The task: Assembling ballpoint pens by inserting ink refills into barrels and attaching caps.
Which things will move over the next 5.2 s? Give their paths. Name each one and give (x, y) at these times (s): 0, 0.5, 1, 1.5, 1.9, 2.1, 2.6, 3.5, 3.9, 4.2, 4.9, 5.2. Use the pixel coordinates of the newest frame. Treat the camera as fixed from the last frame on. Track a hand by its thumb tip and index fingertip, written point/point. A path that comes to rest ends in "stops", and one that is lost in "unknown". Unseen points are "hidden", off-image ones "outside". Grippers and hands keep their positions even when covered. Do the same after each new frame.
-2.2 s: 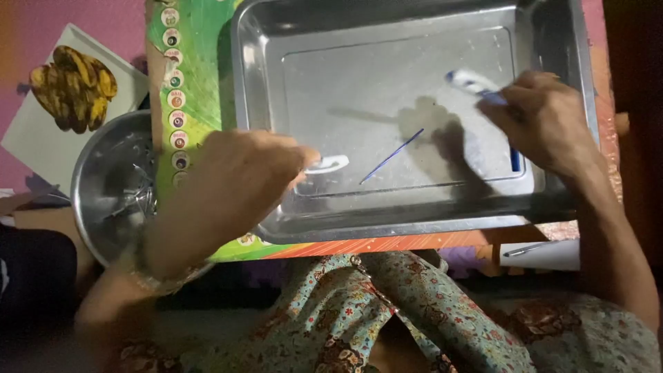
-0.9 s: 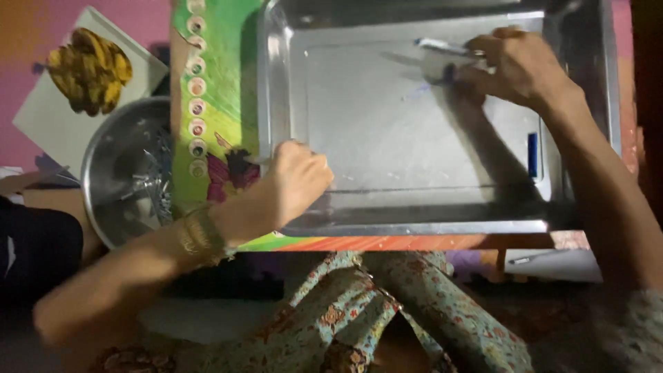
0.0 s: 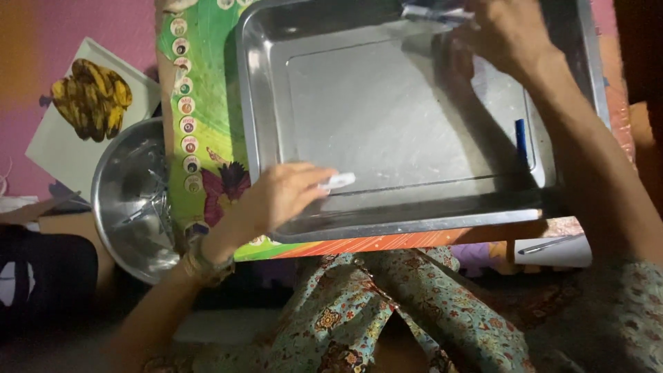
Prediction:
blue and white ballpoint pen: (451, 16) (460, 15) (464, 18) (518, 91) (514, 124) (528, 100) (513, 105) (525, 104) (547, 112) (534, 111) (432, 102) (431, 110)
clear pen barrel with white clip: (323, 184) (301, 104) (266, 77) (354, 200) (333, 184) stops
clear pen with white clip: hidden hidden hidden hidden hidden hidden hidden hidden (221, 108) (213, 114) (313, 130) (330, 140)
clear pen with white clip: hidden hidden hidden hidden hidden hidden hidden hidden (207, 99) (208, 105) (190, 110) (190, 110)
thin blue ink refill: (422, 46) (425, 21) stops
left hand: (327, 191)/(341, 176) (301, 118)/(297, 90) (282, 97)/(282, 63) (345, 211)/(351, 192) (151, 184)/(133, 170) (169, 176)/(158, 165) (175, 179)/(172, 155) (143, 191)/(121, 188) (217, 130)/(193, 105) (218, 127)/(198, 105) (304, 129)/(323, 111) (324, 138)/(342, 114)
right hand: (460, 24)/(450, 7) (447, 44)/(447, 41) (456, 49)/(454, 48) (527, 110)/(538, 108) (545, 134)/(537, 122) (543, 116)/(550, 106) (526, 123)/(532, 113) (532, 119)/(543, 109) (545, 130)/(558, 123) (527, 127)/(546, 130) (361, 123)/(376, 111) (358, 121)/(374, 110)

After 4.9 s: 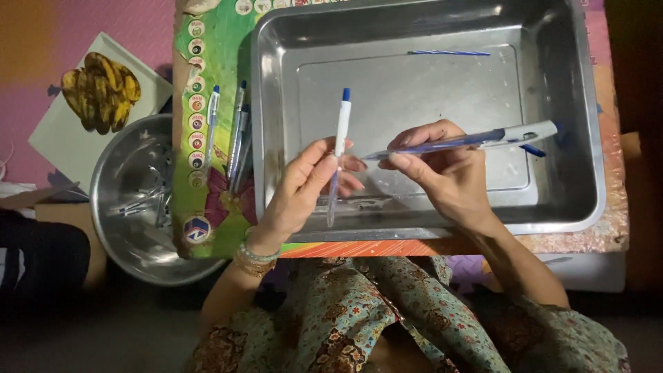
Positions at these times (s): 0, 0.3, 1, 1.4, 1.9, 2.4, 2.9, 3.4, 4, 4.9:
blue and white ballpoint pen: (466, 142) (466, 150) (466, 155) (409, 233) (449, 106) (608, 65) (542, 107) (461, 87) (462, 53) (489, 60)
clear pen with white clip: (339, 155) (355, 166) (362, 170) (362, 166) (363, 173) (360, 173) (390, 123) (344, 136) (347, 201) (340, 193)
thin blue ink refill: hidden hidden hidden hidden hidden hidden (435, 105) (416, 106) (448, 60) (456, 52)
blue pen plunger: hidden hidden hidden hidden hidden (535, 123) (524, 150) (478, 135) (446, 122) (446, 122)
left hand: (331, 155)/(349, 137) (351, 165)/(367, 140) (360, 173)/(373, 145) (361, 173)/(369, 140) (359, 179)/(374, 154) (348, 171)/(355, 160) (370, 115)/(364, 116) (333, 128)/(335, 130) (351, 196)/(342, 184) (422, 55)/(419, 55)
right hand: (392, 155)/(407, 144) (390, 154)/(406, 144) (394, 155)/(410, 151) (376, 187)/(377, 186) (402, 135)/(393, 131) (566, 102)/(563, 112) (547, 120)/(551, 137) (471, 100)/(472, 89) (473, 63)/(475, 53) (493, 76)/(496, 64)

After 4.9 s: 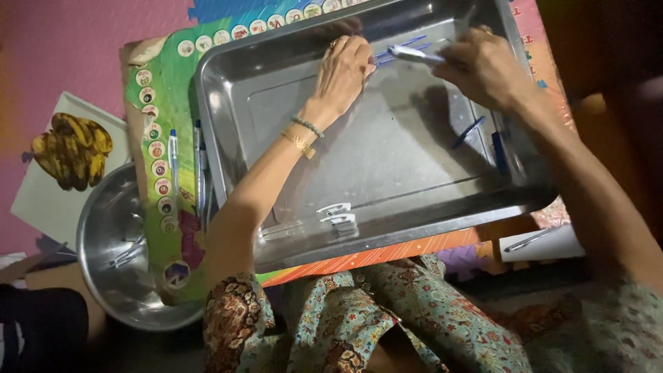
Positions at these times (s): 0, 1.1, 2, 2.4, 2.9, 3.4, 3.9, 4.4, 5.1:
blue and white ballpoint pen: (433, 58) (457, 133) (417, 33) (503, 25) (535, 43) (442, 130) (431, 144) (396, 204) (430, 58)
clear pen with white clip: (174, 168) (174, 168) (174, 168) (174, 168) (145, 158) (315, 147) (330, 151) (330, 146) (344, 164)
thin blue ink refill: (402, 56) (396, 46) (400, 44) (410, 42) stops
blue pen plunger: (468, 132) (470, 152) (464, 137) stops
left hand: (370, 64)/(368, 65) (269, 77)/(272, 60) (326, 59)/(329, 50) (163, 148)/(148, 136) (149, 157)/(146, 154) (320, 162)/(325, 133) (337, 167)/(342, 136) (347, 157)/(341, 138) (346, 179)/(358, 147)
right hand: (440, 72)/(440, 60) (483, 122)/(465, 126) (433, 29)/(432, 26) (500, 45)/(508, 49) (500, 73)/(482, 99) (367, 155)/(381, 134) (357, 154)/(375, 140) (350, 167)/(358, 166) (408, 76)/(405, 89)

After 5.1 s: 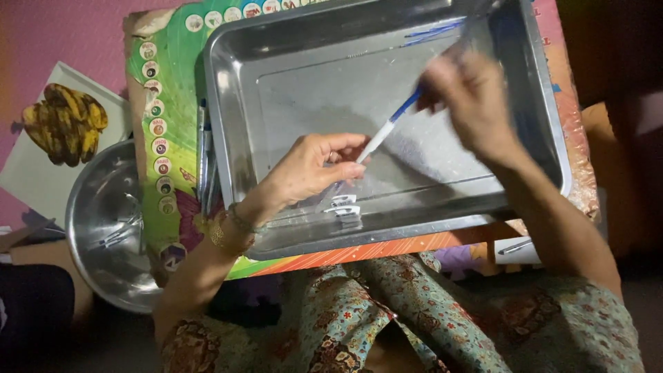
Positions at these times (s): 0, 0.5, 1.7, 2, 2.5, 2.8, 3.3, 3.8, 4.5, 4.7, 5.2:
blue and white ballpoint pen: (458, 54) (565, 38) (441, 60) (453, 30) (442, 68) (332, 161) (389, 83) (540, 58) (552, 52) (510, 55) (510, 53)
clear pen barrel with white clip: (325, 213) (325, 213) (325, 213) (325, 213) (325, 213) (325, 213) (325, 213) (320, 173) (308, 79) stops
clear pen with white clip: (322, 202) (322, 202) (322, 202) (322, 202) (322, 202) (322, 202) (322, 202) (320, 164) (308, 66) stops
clear pen with white clip: (363, 157) (354, 100) (339, 199) (329, 174) (329, 174) (329, 174) (329, 174) (319, 158) (306, 53) stops
clear pen with white clip: (201, 141) (201, 141) (201, 141) (201, 141) (211, 143) (167, 110) (346, 153) (449, 111) (462, 108) (440, 113) (437, 109)
thin blue ink refill: hidden (406, 99) (437, 74) (443, 57) stops
blue pen plunger: (406, 106) (509, 90) (497, 154) stops
left hand: (359, 173)/(373, 141) (351, 96)/(347, 107) (329, 206)/(338, 194) (222, 152)/(215, 133) (212, 153)/(203, 148) (179, 125)/(175, 121) (341, 172)/(341, 156) (311, 175)/(326, 163) (315, 98)/(311, 58) (299, 87)/(301, 56) (350, 96)/(348, 54)
right hand: (433, 71)/(428, 85) (538, 66)/(537, 78) (470, 56)/(466, 54) (473, 32)/(479, 41) (450, 85)/(457, 94) (361, 155)/(349, 151) (373, 123)/(356, 114) (504, 78)/(487, 70) (505, 86)/(489, 81) (474, 94)/(460, 86) (472, 89)/(455, 82)

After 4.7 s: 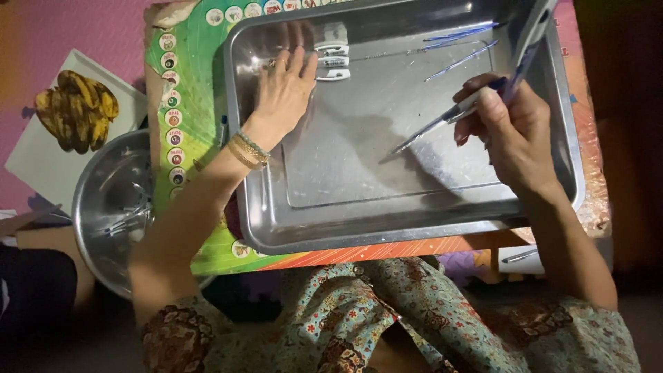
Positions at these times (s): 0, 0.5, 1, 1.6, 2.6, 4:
blue and white ballpoint pen: (523, 60) (523, 58) (555, 78) (488, 153) (409, 228) (474, 84)
clear pen with white clip: (451, 115) (449, 111) (381, 122) (380, 153) (375, 147) (399, 135)
left hand: (308, 84)/(312, 53) (359, 95)/(359, 53) (386, 147)/(398, 116) (386, 168)/(393, 135) (381, 162)/(385, 129) (391, 145)/(411, 125)
right hand: (485, 98)/(471, 89) (484, 93)/(467, 85) (541, 90)/(477, 102) (405, 148)/(423, 143) (383, 181)/(385, 173) (455, 106)/(447, 127)

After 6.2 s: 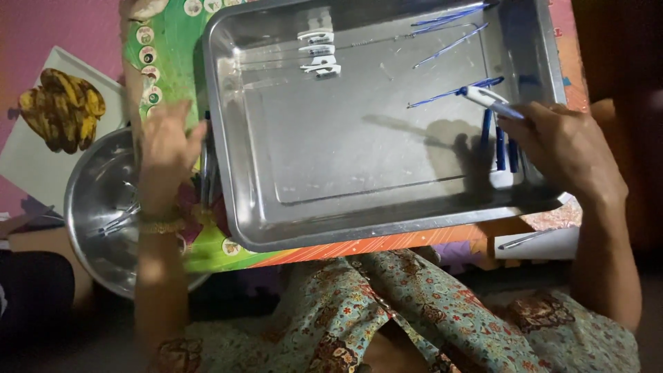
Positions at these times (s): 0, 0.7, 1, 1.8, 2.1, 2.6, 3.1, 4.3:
blue and white ballpoint pen: (504, 109) (445, 51) (391, 59) (393, 106) (491, 121) (472, 140) (462, 151) (557, 30)
clear pen with white clip: (205, 155) (146, 149) (166, 131) (348, 121) (356, 131) (361, 142) (356, 143) (356, 148)
thin blue ink refill: (440, 96) (442, 48) (441, 50) (439, 56) stops
left hand: (197, 119)/(187, 99) (141, 132)/(136, 118) (156, 124)/(143, 100) (352, 129)/(355, 101) (357, 143)/(359, 110) (366, 154)/(369, 123) (368, 154)/(367, 130) (352, 155)/(368, 130)
right hand: (508, 123)/(518, 124) (460, 57)/(455, 46) (410, 57)/(408, 50) (391, 145)/(382, 151) (414, 127)/(412, 136) (382, 140)/(402, 133) (374, 137)/(394, 137) (526, 25)/(507, 30)

